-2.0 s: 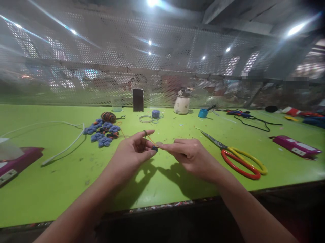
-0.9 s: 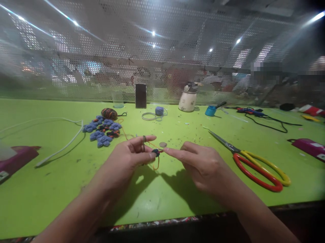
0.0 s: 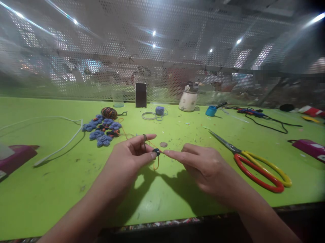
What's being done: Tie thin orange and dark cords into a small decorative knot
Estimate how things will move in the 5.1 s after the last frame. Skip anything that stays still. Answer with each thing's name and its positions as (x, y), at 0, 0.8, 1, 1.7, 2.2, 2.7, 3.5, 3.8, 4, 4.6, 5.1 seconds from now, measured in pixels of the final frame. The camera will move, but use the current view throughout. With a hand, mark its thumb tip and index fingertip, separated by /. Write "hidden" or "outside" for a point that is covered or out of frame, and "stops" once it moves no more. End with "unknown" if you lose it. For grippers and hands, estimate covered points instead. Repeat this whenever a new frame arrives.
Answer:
small knotted piece of orange and dark yarn: (156, 153) (157, 153) (156, 153) (156, 152) (157, 152) (156, 152) (157, 152) (157, 152) (158, 151) (159, 148) (161, 146)
green-handled crochet hook: (165, 153) (166, 151) (165, 152) (166, 151) (167, 149) (165, 153) (165, 152) (165, 152) (165, 152) (176, 155) (175, 157)
left hand: (162, 153)/(156, 136) (160, 153)/(157, 136) (160, 152)/(157, 136) (162, 153)/(156, 135) (162, 152)/(156, 134) (161, 152)/(156, 133) (155, 153)/(159, 132) (154, 152)/(163, 136) (156, 152)/(164, 134) (154, 156)/(169, 133) (159, 150)/(157, 126)
right hand: (187, 160)/(164, 153) (186, 158)/(165, 151) (186, 159)/(165, 153) (188, 158)/(166, 150) (190, 158)/(167, 149) (189, 161)/(165, 153) (187, 160)/(164, 153) (184, 160)/(164, 152) (184, 160)/(165, 152) (179, 159)/(164, 152) (168, 155)/(160, 147)

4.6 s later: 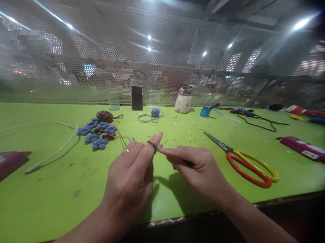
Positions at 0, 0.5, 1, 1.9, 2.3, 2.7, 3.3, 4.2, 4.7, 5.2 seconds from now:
small knotted piece of orange and dark yarn: (153, 149) (155, 147) (152, 160) (148, 174) (154, 175) (151, 175) (154, 153) (159, 122) (232, 103) (236, 105)
green-handled crochet hook: (170, 155) (169, 157) (163, 159) (160, 177) (172, 173) (171, 172) (164, 150) (174, 125) (248, 116) (244, 105)
left hand: (148, 157)/(161, 134) (153, 151)/(151, 127) (156, 166)/(149, 133) (150, 177)/(158, 154) (159, 183)/(163, 163) (155, 181)/(158, 160) (156, 159)/(149, 164) (145, 133)/(142, 119) unknown
right hand: (172, 159)/(157, 153) (161, 156)/(155, 148) (183, 169)/(159, 158) (186, 186)/(157, 177) (175, 184)/(160, 171) (171, 179)/(159, 164) (162, 153)/(156, 142) (177, 133)/(167, 124) (255, 117)/(256, 103) (248, 112)/(245, 100)

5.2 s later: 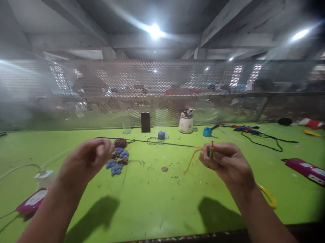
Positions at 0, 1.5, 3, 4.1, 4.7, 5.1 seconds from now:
small knotted piece of orange and dark yarn: (208, 151) (175, 181) (165, 182) (161, 174) (164, 169) (160, 170)
green-handled crochet hook: (212, 151) (181, 177) (169, 185) (168, 175) (174, 169) (173, 171)
left hand: (108, 142)/(102, 154) (149, 153)/(153, 140) (162, 166)/(164, 155) (159, 163)/(155, 143) (155, 161)/(153, 166) (157, 164)/(160, 157)
right hand: (215, 156)/(213, 147) (187, 178)/(178, 179) (177, 187)/(167, 186) (172, 177)/(164, 179) (177, 173)/(168, 169) (174, 176)/(164, 172)

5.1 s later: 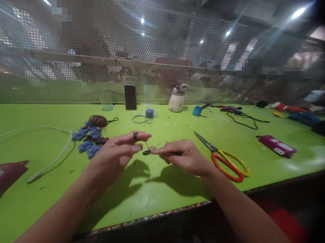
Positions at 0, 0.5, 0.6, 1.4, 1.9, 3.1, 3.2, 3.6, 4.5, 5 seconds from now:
small knotted piece of orange and dark yarn: (147, 153) (148, 149) (149, 150) (151, 154) (153, 148) (152, 154) (152, 154) (151, 155) (150, 155) (155, 156)
left hand: (144, 146)/(148, 137) (154, 151)/(153, 139) (153, 151)/(153, 142) (155, 154)/(155, 143) (155, 148)/(148, 145) (155, 154)/(147, 131) (155, 154)/(147, 130) (155, 157)/(146, 128) (153, 153)/(151, 132) (158, 154)/(153, 131)
right hand: (163, 158)/(151, 154) (161, 154)/(152, 150) (160, 155)/(151, 150) (157, 154)/(152, 150) (158, 148)/(155, 143) (162, 153)/(155, 149) (163, 153)/(157, 150) (166, 154)/(160, 149) (169, 157)/(163, 153) (163, 153)/(155, 147)

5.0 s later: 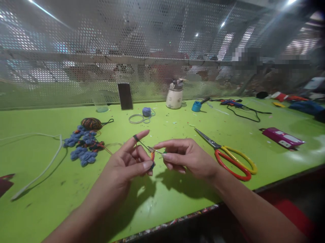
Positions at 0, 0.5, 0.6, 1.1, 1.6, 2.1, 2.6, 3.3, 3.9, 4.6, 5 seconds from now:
small knotted piece of orange and dark yarn: (152, 161) (152, 158) (152, 157) (154, 154) (152, 155) (153, 156) (152, 158) (152, 162) stops
green-handled crochet hook: (161, 153) (160, 154) (162, 153) (160, 148) (161, 149) (160, 149) (164, 153) (160, 161) (160, 161) (159, 161) (165, 160)
left hand: (156, 160)/(149, 133) (154, 160)/(153, 133) (155, 164)/(160, 141) (158, 153)/(150, 134) (155, 155)/(151, 134) (153, 154)/(152, 137) (151, 157)/(152, 145) (155, 161)/(158, 153) (154, 162)/(159, 153) (147, 162)/(156, 163) (146, 164)/(154, 163)
right hand: (162, 158)/(152, 150) (159, 157)/(151, 153) (158, 156)/(152, 155) (161, 150)/(153, 140) (161, 153)/(153, 145) (161, 154)/(154, 147) (166, 158)/(157, 152) (177, 160)/(159, 161) (177, 161)/(158, 163) (171, 165)/(160, 164) (167, 166)/(161, 165)

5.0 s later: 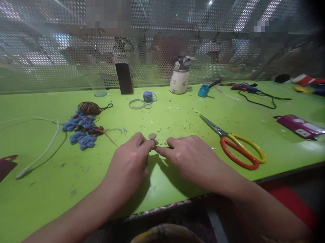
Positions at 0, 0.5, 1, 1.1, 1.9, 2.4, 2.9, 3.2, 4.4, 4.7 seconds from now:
small knotted piece of orange and dark yarn: (153, 147) (152, 146) (151, 143) (150, 142) (149, 132) (143, 139) (138, 142) (138, 142) (145, 140) (144, 138)
green-handled crochet hook: (166, 146) (164, 148) (164, 146) (164, 146) (160, 135) (154, 136) (151, 140) (150, 141) (160, 136) (161, 137)
left hand: (145, 149)/(154, 149) (144, 149)/(154, 147) (145, 143)/(153, 141) (146, 144)/(154, 142) (150, 132)/(149, 129) (146, 136)/(147, 126) (141, 141)/(144, 135) (139, 142)/(143, 138) (146, 140)/(151, 127) (142, 132)/(148, 126)
right hand: (168, 152)/(161, 151) (169, 156)/(161, 153) (168, 152)/(158, 147) (166, 152)/(158, 147) (157, 138)/(148, 129) (166, 143)/(149, 135) (169, 146)/(147, 138) (173, 149)/(147, 141) (162, 143)/(150, 134) (162, 143)/(150, 134)

